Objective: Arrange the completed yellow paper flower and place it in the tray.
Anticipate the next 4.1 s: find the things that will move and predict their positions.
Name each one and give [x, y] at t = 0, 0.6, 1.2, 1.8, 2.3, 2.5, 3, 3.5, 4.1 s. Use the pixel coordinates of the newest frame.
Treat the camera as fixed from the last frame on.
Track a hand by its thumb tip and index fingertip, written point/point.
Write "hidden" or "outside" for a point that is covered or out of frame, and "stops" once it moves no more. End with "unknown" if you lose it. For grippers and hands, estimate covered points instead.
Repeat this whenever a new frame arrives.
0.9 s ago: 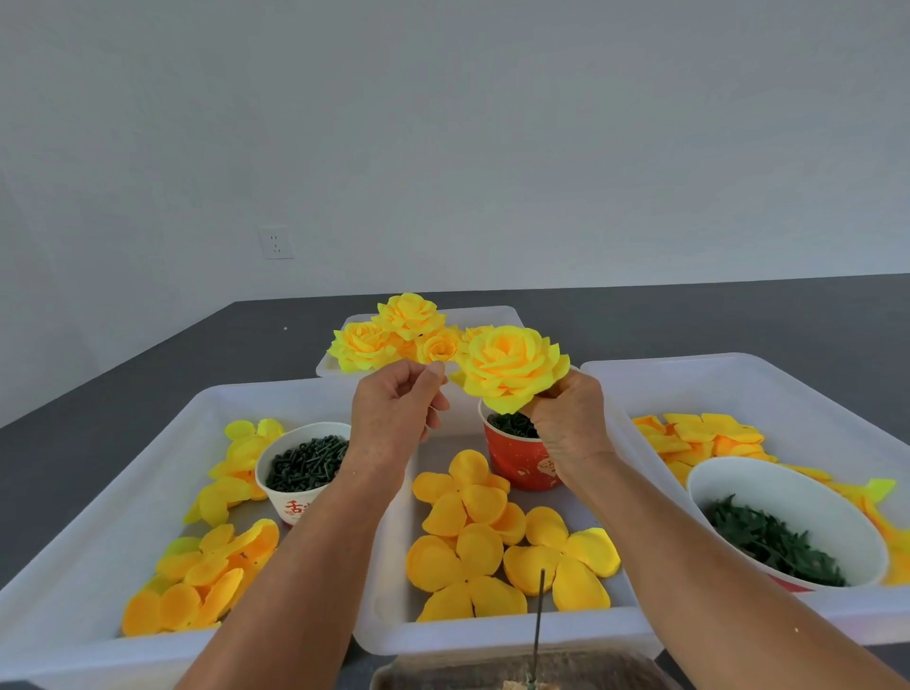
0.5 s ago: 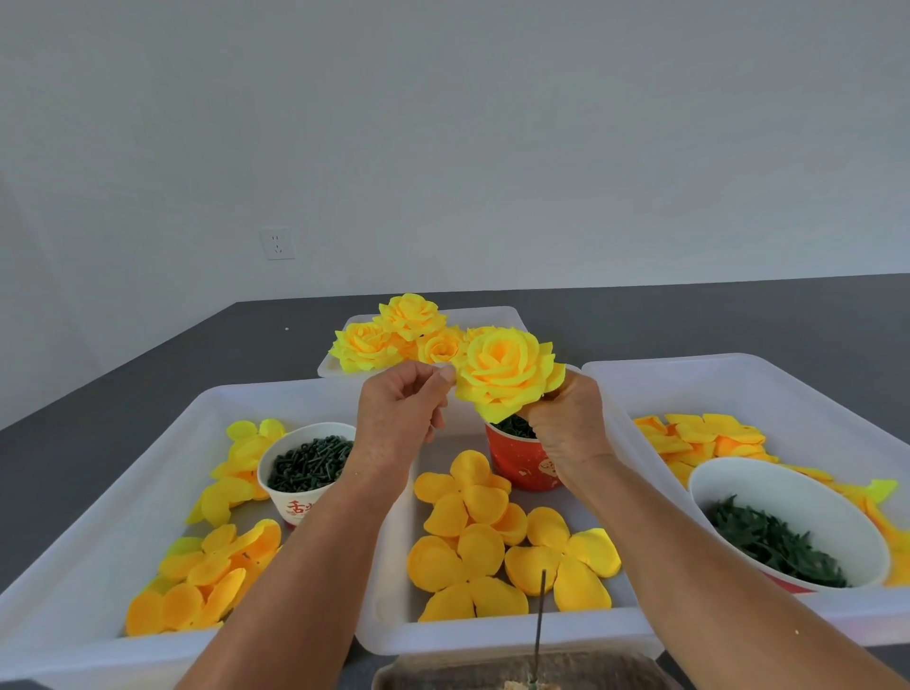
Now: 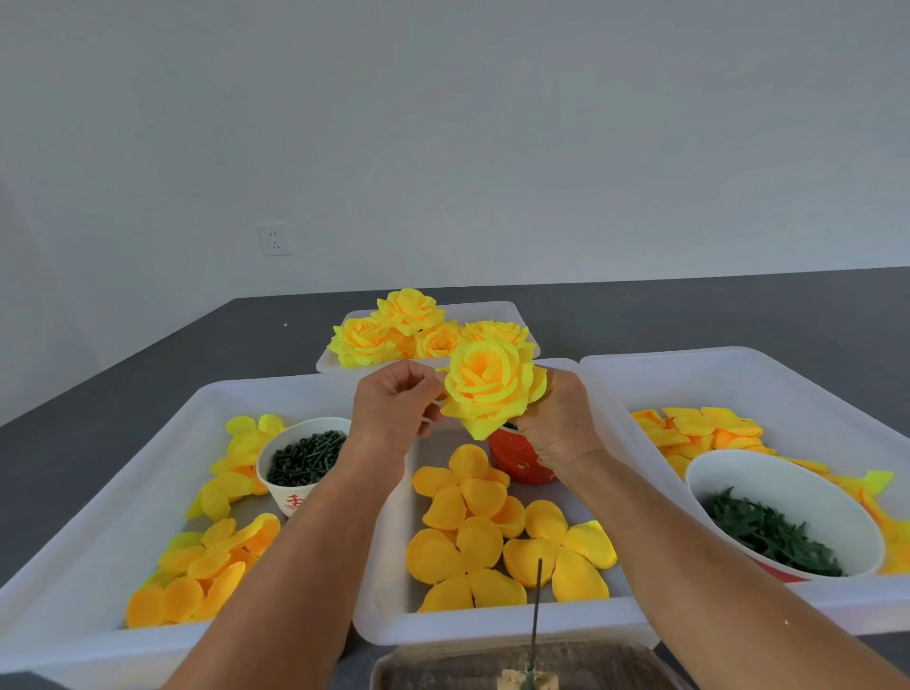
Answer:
yellow paper rose: [492, 383] [487, 385] [494, 379] [480, 386] [491, 365] [496, 362] [488, 365] [464, 262] [460, 306]
left hand: [437, 378]/[444, 387] [433, 384]/[447, 378] [449, 369]/[450, 398] [431, 367]/[439, 380] [403, 346]/[415, 349] [402, 346]/[414, 352] [460, 338]/[458, 343] [447, 255]/[438, 259] [441, 299]/[442, 283]
right hand: [491, 390]/[500, 394] [487, 393]/[493, 387] [490, 388]/[499, 389] [471, 408]/[479, 403] [476, 394]/[485, 390] [483, 393]/[495, 395] [482, 388]/[487, 391] [484, 252]/[491, 250] [471, 306]/[478, 312]

